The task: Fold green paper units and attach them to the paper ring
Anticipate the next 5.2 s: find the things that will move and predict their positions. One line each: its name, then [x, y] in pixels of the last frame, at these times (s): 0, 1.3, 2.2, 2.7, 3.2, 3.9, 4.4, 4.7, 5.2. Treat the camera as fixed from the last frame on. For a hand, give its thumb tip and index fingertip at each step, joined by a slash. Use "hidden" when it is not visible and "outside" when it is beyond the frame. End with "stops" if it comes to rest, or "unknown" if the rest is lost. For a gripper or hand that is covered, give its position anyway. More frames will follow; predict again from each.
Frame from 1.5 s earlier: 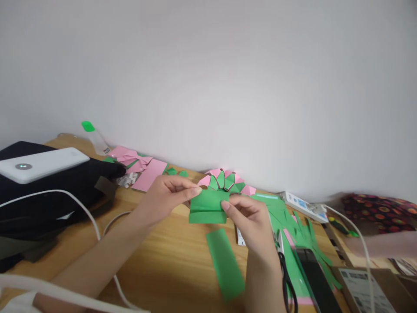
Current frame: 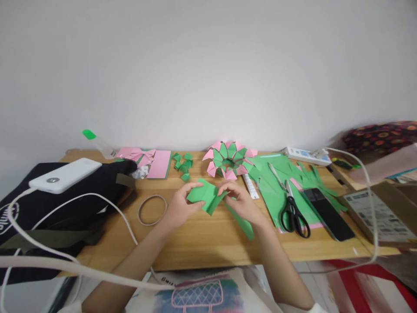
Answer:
folded green paper: [207, 197] [208, 212] [209, 211] [209, 207] stops
left hand: [205, 201]/[203, 186] [204, 204]/[213, 204] [208, 231]/[211, 235] [205, 233]/[212, 228] [206, 233]/[208, 218] stops
right hand: [225, 198]/[217, 196] [212, 212]/[209, 213] [212, 208]/[212, 214] [211, 206]/[210, 210] [211, 205]/[212, 208] stops

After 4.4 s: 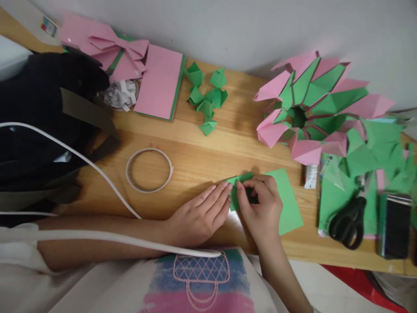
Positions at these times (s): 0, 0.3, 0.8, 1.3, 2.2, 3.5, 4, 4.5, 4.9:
folded green paper: [237, 187] [236, 187] [236, 185] [237, 186] [241, 188] [239, 191] [236, 201] [236, 227] [242, 221]
left hand: [223, 218]/[229, 199] [223, 217]/[229, 200] [223, 215]/[229, 198] [223, 216]/[229, 198] [227, 220]/[231, 193] [226, 220]/[225, 191] [218, 221]/[220, 213] [220, 226]/[224, 221] [222, 224]/[227, 215]
right hand: [240, 183]/[241, 187] [239, 183]/[241, 188] [240, 183]/[241, 189] [240, 182]/[241, 188] [232, 205]/[236, 190] [237, 208]/[240, 195] [228, 221]/[235, 207] [227, 247]/[234, 240] [246, 242]/[239, 235]

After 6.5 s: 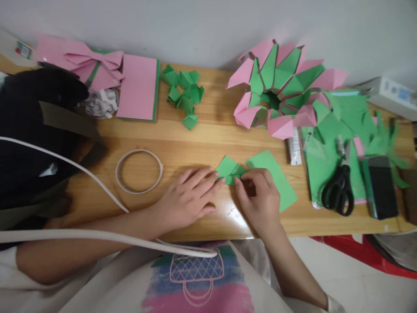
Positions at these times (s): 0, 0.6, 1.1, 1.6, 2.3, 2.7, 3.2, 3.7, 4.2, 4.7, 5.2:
folded green paper: [230, 170] [230, 171] [229, 172] [229, 172] [229, 172] [228, 172] [229, 173] [229, 173] [223, 186] [222, 183] [213, 172]
left hand: [216, 205]/[221, 181] [216, 200]/[220, 183] [210, 192]/[216, 183] [206, 191]/[210, 183] [213, 196]/[214, 181] [211, 194]/[213, 182] [210, 192]/[213, 183] [207, 189]/[209, 183] [209, 187]/[212, 174] [208, 186]/[215, 175] [208, 188]/[206, 182]
right hand: [237, 179]/[240, 180] [222, 203]/[227, 183] [222, 202]/[227, 183] [222, 201]/[227, 183] [221, 202]/[220, 183] [217, 205]/[221, 183] [235, 204]/[242, 187] [242, 190]/[242, 182] [241, 178]/[237, 180] [229, 191]/[225, 178] [223, 185]/[233, 153]

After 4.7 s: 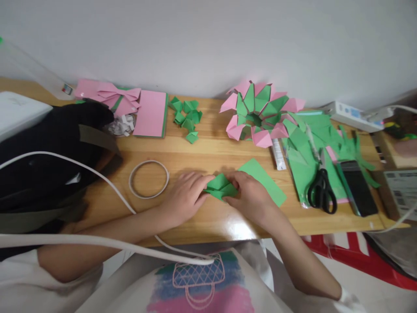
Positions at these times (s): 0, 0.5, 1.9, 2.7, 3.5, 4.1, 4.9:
folded green paper: [220, 187] [212, 176] [223, 184] [222, 181] stops
left hand: [208, 190]/[214, 179] [209, 190]/[207, 186] [211, 201]/[218, 186] [208, 192]/[215, 186] [213, 205]/[219, 186] [214, 205]/[219, 187] [216, 211]/[217, 187]
right hand: [227, 195]/[223, 183] [221, 186]/[227, 159] [234, 192]/[222, 189] [231, 182]/[230, 187] [229, 179]/[230, 185] [228, 176]/[231, 186] [223, 206]/[226, 186]

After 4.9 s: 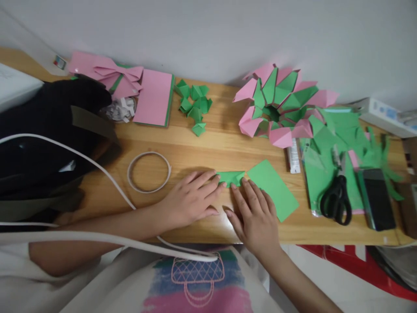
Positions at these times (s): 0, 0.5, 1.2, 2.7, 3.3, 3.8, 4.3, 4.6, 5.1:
left hand: [219, 211]/[222, 186] [218, 210]/[222, 186] [209, 196]/[213, 190] [209, 200]/[207, 193] [213, 196]/[211, 192] [210, 195]/[210, 194] [206, 195]/[211, 191] [207, 193]/[211, 190] [221, 182]/[213, 184]
right hand: [227, 207]/[232, 186] [229, 206]/[232, 186] [225, 206]/[229, 187] [216, 212]/[223, 187] [208, 216]/[215, 187] [229, 208]/[234, 184] [230, 208]/[238, 183] [232, 209]/[238, 184] [230, 186]/[226, 182]

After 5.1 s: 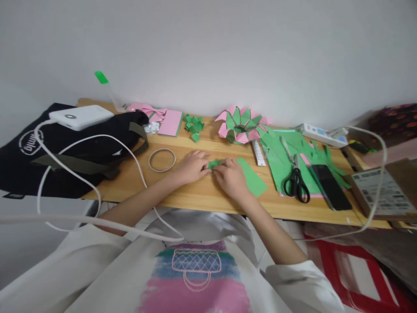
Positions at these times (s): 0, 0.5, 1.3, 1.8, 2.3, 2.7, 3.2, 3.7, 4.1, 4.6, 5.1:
folded green paper: [215, 164] [213, 164] [210, 166] [211, 165] [212, 165] [212, 165] [212, 166] [211, 163] [208, 158] [213, 162] [217, 161]
left hand: [210, 170]/[205, 172] [204, 170]/[202, 173] [202, 183]/[204, 176] [200, 178]/[202, 178] [201, 177]/[202, 178] [198, 178]/[201, 178] [206, 165]/[208, 165] [206, 158]/[209, 160] [201, 154]/[205, 155] [206, 158]/[209, 158] [208, 164]/[215, 162]
right hand: [216, 171]/[214, 171] [209, 181]/[208, 170] [207, 184]/[204, 174] [216, 176]/[215, 169] [220, 176]/[220, 168] [220, 175]/[220, 168] [220, 175]/[219, 168] [218, 169]/[217, 161] [214, 169]/[211, 164] [212, 162]/[215, 172] [218, 164]/[218, 170]

